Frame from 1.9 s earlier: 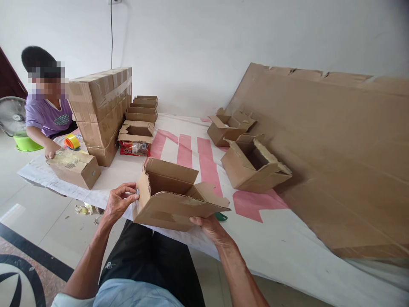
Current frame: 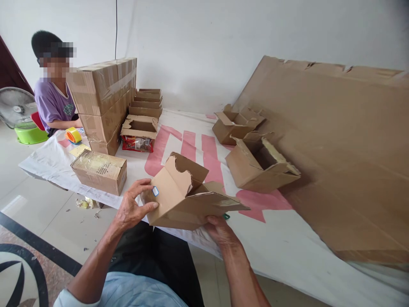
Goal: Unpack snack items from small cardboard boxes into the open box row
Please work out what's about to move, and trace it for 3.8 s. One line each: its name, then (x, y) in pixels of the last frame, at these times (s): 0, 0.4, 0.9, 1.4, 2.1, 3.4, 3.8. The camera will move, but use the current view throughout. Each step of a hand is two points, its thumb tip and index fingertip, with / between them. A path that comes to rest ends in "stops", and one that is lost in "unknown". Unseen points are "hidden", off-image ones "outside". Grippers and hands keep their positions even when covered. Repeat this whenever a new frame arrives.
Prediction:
small open cardboard box: (187, 196) (191, 197) (195, 198) (197, 198) (197, 199) (200, 196) (200, 196)
left hand: (159, 205)/(157, 190) (167, 212)/(163, 194) (169, 212)/(166, 193) (172, 213)/(166, 197) (160, 198)/(160, 197) (158, 196)/(160, 194) (156, 194)/(160, 193)

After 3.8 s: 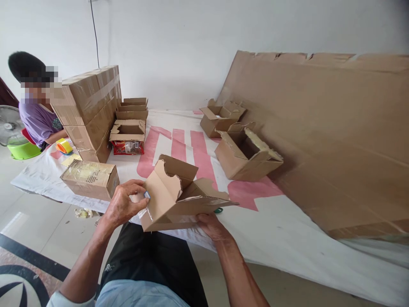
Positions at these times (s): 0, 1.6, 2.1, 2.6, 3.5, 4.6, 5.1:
small open cardboard box: (180, 197) (205, 175) (150, 156) (125, 152) (121, 148) stops
small cardboard box with yellowish tape: (90, 180) (90, 180) (90, 180) (90, 180) (118, 185) (149, 193) (149, 195)
green utility knife: (218, 211) (218, 211) (218, 211) (218, 211) (218, 211) (218, 211) (197, 196)
left hand: (144, 198)/(148, 197) (114, 167)/(120, 166) (121, 132)/(122, 131) (104, 163)/(107, 163) (99, 181)/(94, 173) (122, 191)/(120, 185) (124, 192)/(128, 186)
right hand: (193, 214)/(192, 203) (201, 198)/(205, 193) (158, 173)/(161, 162) (131, 159)/(139, 145) (137, 204)/(145, 178) (167, 204)/(172, 186) (189, 201)/(189, 188)

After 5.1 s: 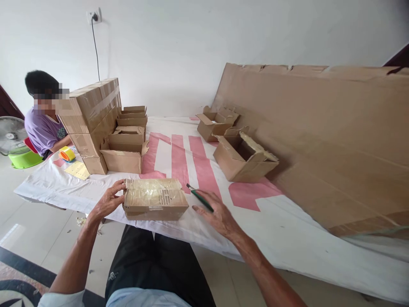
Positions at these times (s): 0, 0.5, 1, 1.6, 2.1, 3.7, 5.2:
small cardboard box with yellowish tape: (154, 199) (156, 200) (156, 202) (156, 202) (156, 201) (166, 202) (151, 197)
green utility knife: (201, 199) (206, 175) (160, 187) (158, 193) (149, 188) (209, 184) (225, 207)
left hand: (130, 195)/(132, 191) (131, 207)/(134, 191) (130, 211)/(134, 194) (130, 211)/(134, 194) (128, 208)/(133, 198) (136, 200)/(139, 196) (127, 198)/(132, 181)
right hand: (193, 204)/(192, 191) (208, 181)/(205, 185) (166, 187)/(162, 192) (160, 195)/(153, 195) (151, 189)/(148, 194) (209, 183)/(210, 187) (178, 195)/(177, 186)

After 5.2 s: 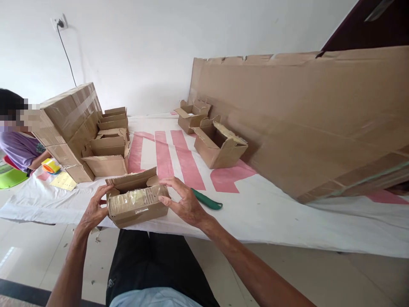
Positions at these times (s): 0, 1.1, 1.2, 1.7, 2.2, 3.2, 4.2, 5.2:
left hand: (114, 205)/(116, 187) (130, 204)/(137, 203) (130, 203)/(137, 204) (130, 202)/(138, 201) (130, 199)/(135, 202) (115, 210)/(112, 208) (104, 201)/(104, 210) (119, 211)/(120, 220)
right hand: (159, 195)/(157, 186) (136, 200)/(134, 203) (136, 200)/(133, 203) (136, 198)/(133, 201) (134, 200)/(135, 203) (138, 197)/(143, 206) (138, 198)/(142, 207) (134, 206)/(135, 210)

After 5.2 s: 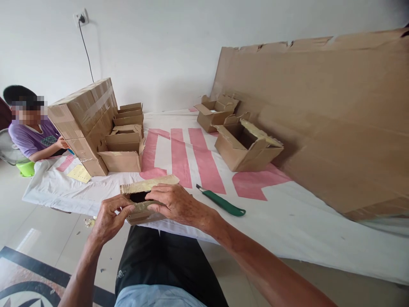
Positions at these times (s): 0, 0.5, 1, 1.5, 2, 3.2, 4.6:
left hand: (134, 205)/(134, 214) (125, 188)/(127, 189) (127, 183)/(129, 185) (134, 180)/(137, 184) (140, 177)/(144, 178) (139, 175)/(142, 180) (141, 174)/(143, 176)
right hand: (148, 201)/(149, 206) (151, 222)/(157, 221) (160, 194)/(155, 193) (153, 179)/(150, 179) (149, 174)/(147, 177) (145, 172)/(148, 180) (152, 171)/(151, 175)

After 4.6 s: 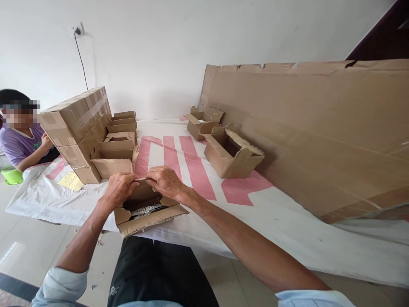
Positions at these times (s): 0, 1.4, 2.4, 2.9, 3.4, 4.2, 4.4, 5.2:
small cardboard box with yellowish tape: (146, 210) (146, 210) (145, 212) (138, 211) (139, 207) (139, 209) (140, 209) (142, 214)
left hand: (135, 182)/(137, 184) (130, 189)/(125, 196) (134, 208)/(131, 203) (138, 223)/(140, 225) (139, 219)/(146, 223) (82, 226)/(85, 224) (123, 225)/(124, 218) (129, 215)/(131, 218)
right hand: (146, 179)/(145, 182) (138, 189)/(140, 189) (135, 187)/(140, 192) (139, 210)/(135, 205) (142, 216)/(145, 221) (142, 210)/(141, 215) (143, 209)/(142, 215) (141, 209)/(146, 216)

